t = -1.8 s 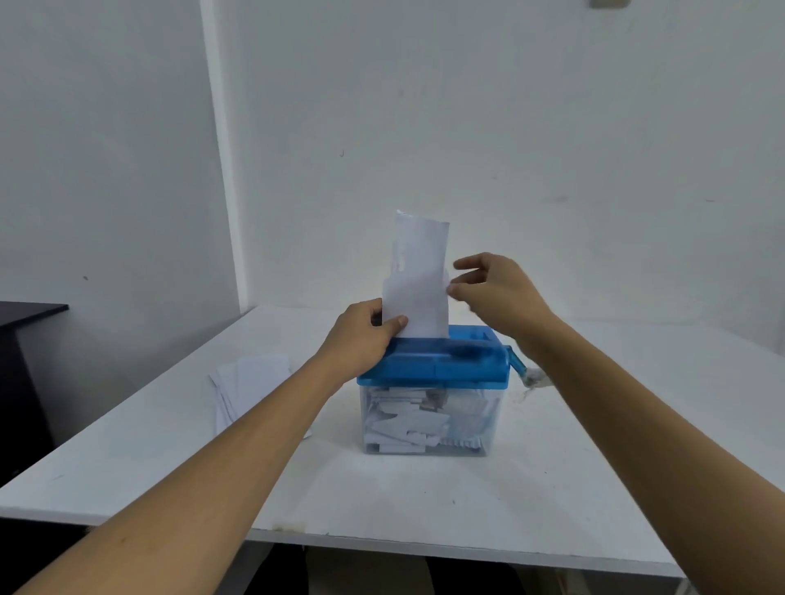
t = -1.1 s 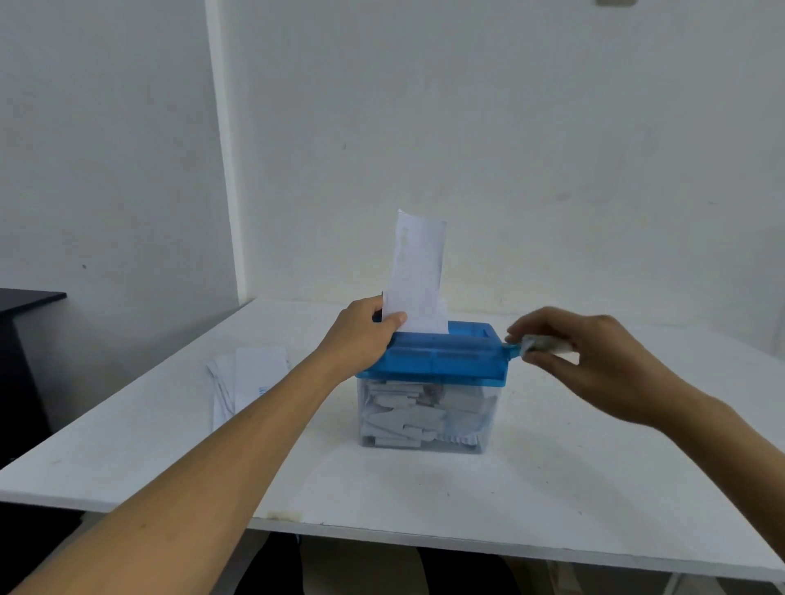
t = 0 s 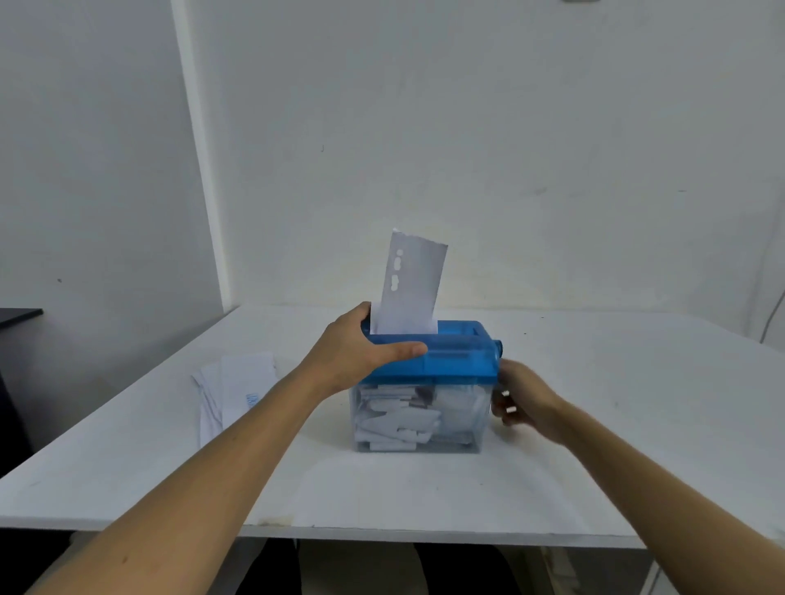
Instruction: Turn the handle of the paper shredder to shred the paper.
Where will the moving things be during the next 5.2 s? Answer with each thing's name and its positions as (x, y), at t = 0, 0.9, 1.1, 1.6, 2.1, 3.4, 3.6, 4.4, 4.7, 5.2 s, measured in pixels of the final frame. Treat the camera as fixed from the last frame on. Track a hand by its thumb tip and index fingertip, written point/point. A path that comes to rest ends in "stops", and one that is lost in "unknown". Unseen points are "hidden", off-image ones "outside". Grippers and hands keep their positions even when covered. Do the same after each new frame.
shredder crank handle: (499, 383) (510, 316) (504, 335) (514, 404) (524, 332) (529, 345) (515, 325) (535, 387) (525, 326) (518, 401)
white paper slips with torn edge: (408, 287) (414, 306) (415, 308) (411, 300) (413, 304) (414, 323) (413, 329) hidden hidden hidden
left hand: (424, 346)/(397, 313) (426, 355)/(408, 314) (428, 356)/(408, 313) (432, 358)/(408, 312) (430, 362)/(417, 318) (432, 367)/(417, 320) (430, 367)/(413, 328) (433, 368)/(417, 324) stops
right hand: (486, 368)/(475, 385) (514, 278)/(507, 307) (499, 298)/(500, 319) (510, 382)/(519, 428) (529, 303)/(534, 348) (526, 326)/(553, 368) (509, 289)/(508, 319) (542, 397)/(542, 416) (532, 286)/(514, 320) (505, 403)/(506, 412)

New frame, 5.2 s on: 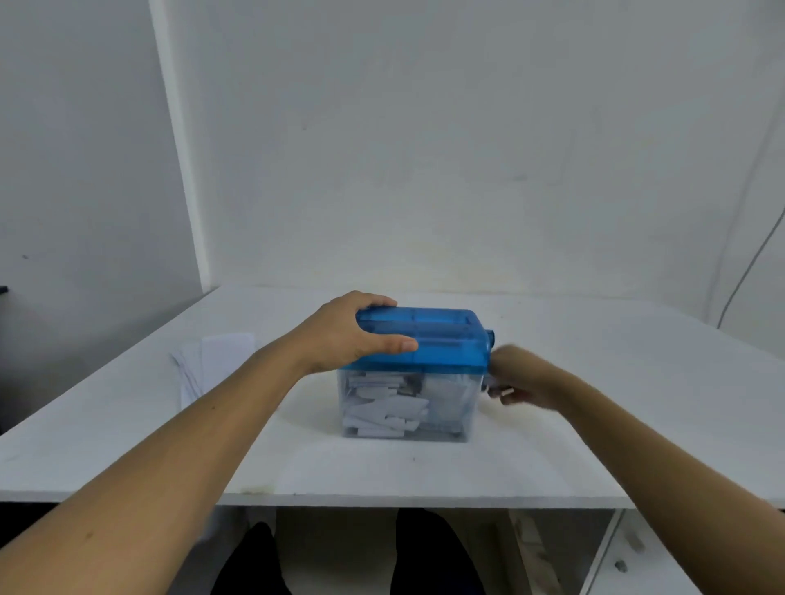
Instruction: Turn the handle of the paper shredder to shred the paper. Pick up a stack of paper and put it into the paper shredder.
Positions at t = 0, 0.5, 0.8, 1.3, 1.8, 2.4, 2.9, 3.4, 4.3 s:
paper slips with blue LUNAS stamp: (227, 355) (227, 355) (227, 355) (227, 355) (212, 372) (215, 379) (192, 317) (359, 240) (435, 282)
left hand: (415, 343)/(400, 303) (413, 318)/(397, 296) (280, 264)/(299, 285) (209, 371)/(201, 387) (221, 380)/(203, 375) (221, 379)/(201, 349) (196, 318)/(185, 311) (357, 239)/(350, 222) (419, 297)/(424, 272)
right hand: (480, 377)/(480, 385) (453, 273)/(448, 281) (378, 272)/(373, 274) (233, 365)/(237, 353) (251, 393)/(259, 364) (261, 369)/(272, 356) (228, 301)/(222, 299) (374, 237)/(364, 229) (443, 289)/(436, 275)

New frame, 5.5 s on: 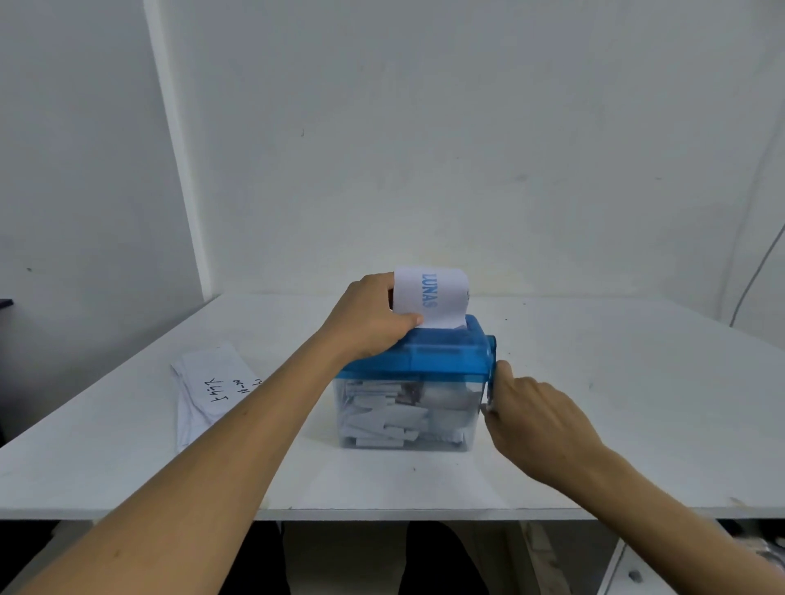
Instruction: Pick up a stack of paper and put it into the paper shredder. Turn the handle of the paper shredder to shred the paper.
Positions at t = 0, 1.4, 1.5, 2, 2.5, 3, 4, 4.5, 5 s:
shredder crank handle: (492, 383) (503, 341) (504, 340) (502, 325) (499, 372) (516, 351) (498, 378) (510, 399) (524, 328)
paper slips with blue LUNAS stamp: (430, 298) (433, 314) (432, 313) (439, 315) (437, 319) (436, 317) (442, 279) (448, 285) (452, 298)
left hand: (418, 318)/(419, 286) (458, 341)/(398, 340) (457, 338)/(397, 338) (464, 346)/(407, 342) (462, 351)/(404, 342) (464, 357)/(403, 344) (469, 346)/(434, 319) (477, 351)/(423, 325) (481, 356)/(436, 322)
right hand: (476, 397)/(486, 386) (517, 362)/(537, 339) (506, 359)/(535, 352) (497, 288)/(515, 308) (486, 366)/(481, 382) (509, 341)/(555, 367) (495, 368)/(489, 384) (513, 388)/(512, 427) (515, 290)/(530, 331)

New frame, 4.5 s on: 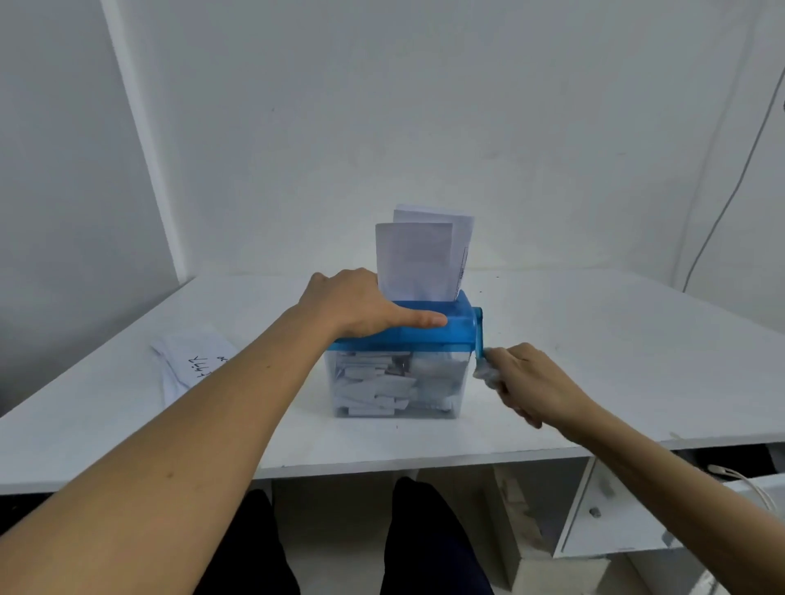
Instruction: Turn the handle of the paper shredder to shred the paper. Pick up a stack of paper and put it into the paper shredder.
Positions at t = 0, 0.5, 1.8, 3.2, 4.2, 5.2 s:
shredder crank handle: (482, 358) (493, 292) (493, 293) (499, 326) (495, 359) (495, 359)
paper slips with blue LUNAS stamp: (423, 256) (427, 267) (432, 287) hidden hidden hidden
left hand: (451, 315)/(402, 296) (455, 319)/(413, 292) (451, 328)/(410, 296) (450, 323)/(406, 293) (460, 319)/(408, 315) (186, 353)/(188, 354)
right hand: (485, 349)/(484, 384) (485, 258)/(499, 295) (489, 248)/(499, 280) (489, 305)/(525, 340) (465, 302)/(471, 321) (239, 325)/(244, 326)

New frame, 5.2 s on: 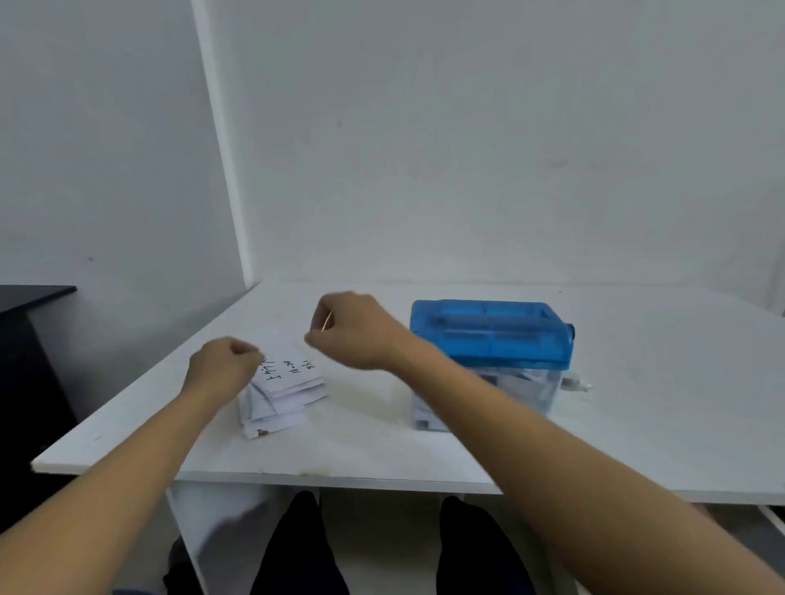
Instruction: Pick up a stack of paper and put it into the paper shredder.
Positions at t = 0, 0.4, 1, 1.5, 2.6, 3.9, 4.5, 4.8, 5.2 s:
paper slips with black handwriting: (280, 366) (280, 366) (283, 353) (286, 364) (296, 312) (465, 276) (472, 279) stops
left hand: (259, 355)/(260, 356) (270, 379)/(253, 377) (257, 374)/(250, 369) (275, 379)/(258, 376) (279, 290)/(300, 309) (444, 293)/(448, 268) (441, 304)/(444, 286) (462, 298)/(440, 274) (456, 296)/(436, 265)
right hand: (314, 332)/(317, 333) (295, 368)/(320, 367) (321, 370)/(320, 353) (303, 382)/(322, 366) (305, 307)/(313, 280) (475, 297)/(471, 281) (479, 295)/(480, 277) (481, 300)/(479, 283) (491, 272)/(499, 262)

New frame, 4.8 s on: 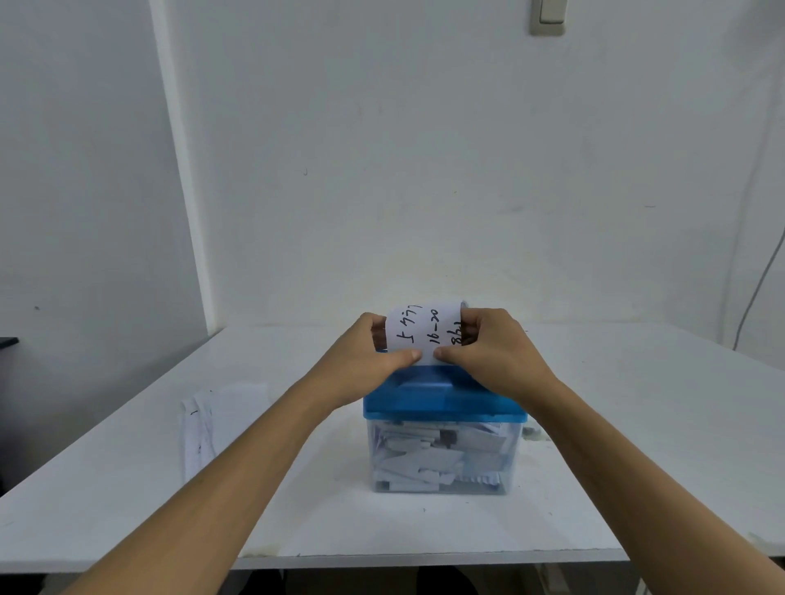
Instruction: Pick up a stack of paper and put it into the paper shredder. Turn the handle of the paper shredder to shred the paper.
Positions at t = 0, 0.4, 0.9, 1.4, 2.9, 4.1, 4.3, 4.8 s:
shredder crank handle: (532, 432) (532, 432) (526, 420) (533, 416) (541, 412) (547, 396) (545, 410) (553, 436)
paper slips with black handwriting: (424, 334) (425, 333) (422, 341) (423, 345) (434, 355) (451, 326) (459, 319) (463, 327)
left hand: (419, 349)/(398, 324) (414, 347)/(394, 315) (408, 349)/(398, 323) (428, 352)/(410, 336) (473, 378)/(444, 357) (471, 380)/(433, 350) (475, 385)/(439, 348) (486, 392)/(447, 365)
right hand: (439, 350)/(437, 332) (447, 322)/(455, 312) (500, 446)/(495, 404) (525, 437)/(531, 430) (524, 391)/(519, 422) (512, 351)/(520, 370) (526, 381)/(517, 394) (551, 431)/(560, 476)

